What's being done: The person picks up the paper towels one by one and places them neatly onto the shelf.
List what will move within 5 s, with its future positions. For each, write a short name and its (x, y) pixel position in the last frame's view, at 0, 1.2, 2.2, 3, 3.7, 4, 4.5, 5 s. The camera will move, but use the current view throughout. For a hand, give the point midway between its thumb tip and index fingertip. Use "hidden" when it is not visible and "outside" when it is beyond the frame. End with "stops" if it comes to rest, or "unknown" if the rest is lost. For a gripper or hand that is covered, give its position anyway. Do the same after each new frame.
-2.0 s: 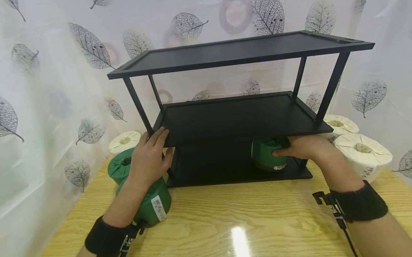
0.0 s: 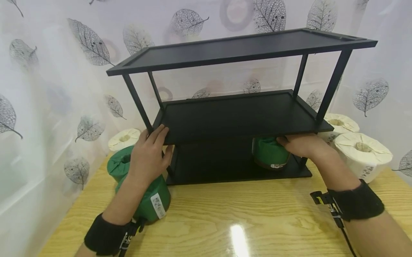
right hand: (276, 134) (282, 142) (279, 140) (277, 142) (277, 141) (276, 141) (273, 139) (272, 139)

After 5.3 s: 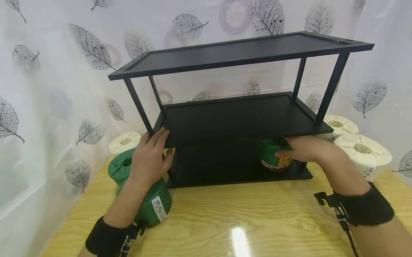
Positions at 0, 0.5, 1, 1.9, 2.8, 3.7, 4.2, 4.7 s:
left hand: (169, 140) (168, 140) (169, 140) (160, 144) (145, 182) (158, 190) stops
right hand: (273, 140) (277, 141) (286, 146) (277, 121) (277, 121) unknown

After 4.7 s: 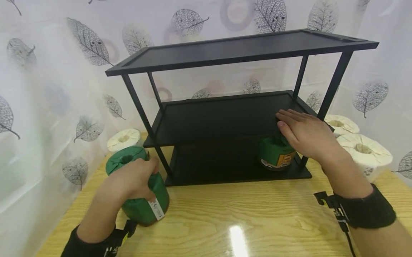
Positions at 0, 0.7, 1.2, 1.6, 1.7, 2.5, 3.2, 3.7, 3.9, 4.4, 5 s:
green-wrapped paper roll: (145, 198) (151, 201) (164, 200) (176, 191) (180, 188) (185, 177) (184, 175) (186, 171) (188, 168) (194, 165) (205, 162)
left hand: (156, 189) (160, 190) (168, 192) (175, 192) (178, 190) (189, 177) (175, 172) (180, 165) (183, 162) (186, 160) (197, 157)

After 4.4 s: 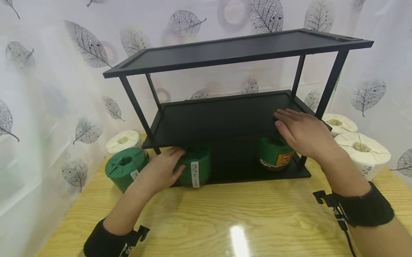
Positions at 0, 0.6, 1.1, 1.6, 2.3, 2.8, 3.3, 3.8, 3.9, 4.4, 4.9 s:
green-wrapped paper roll: (192, 166) (203, 162) (211, 159) (219, 157) (239, 154) stops
left hand: (185, 160) (196, 157) (206, 152) (216, 148) (235, 145) (244, 146) (242, 153) (241, 151) (241, 150) (239, 150) (235, 149)

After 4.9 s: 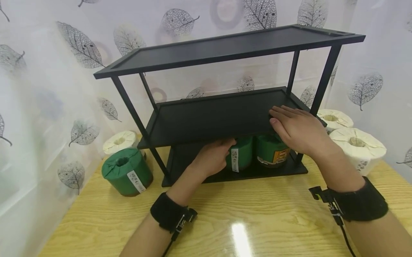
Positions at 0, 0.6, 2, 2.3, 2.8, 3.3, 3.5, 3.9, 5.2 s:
left hand: (231, 148) (245, 149) (241, 148) (239, 148) (238, 148) (240, 148) (241, 148) (244, 150) (237, 150)

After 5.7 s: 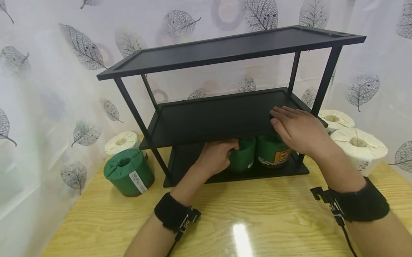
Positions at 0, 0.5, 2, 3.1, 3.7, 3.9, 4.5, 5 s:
left hand: (232, 150) (228, 148) (241, 147) (233, 147) (230, 146) (228, 144) (227, 145) (243, 145)

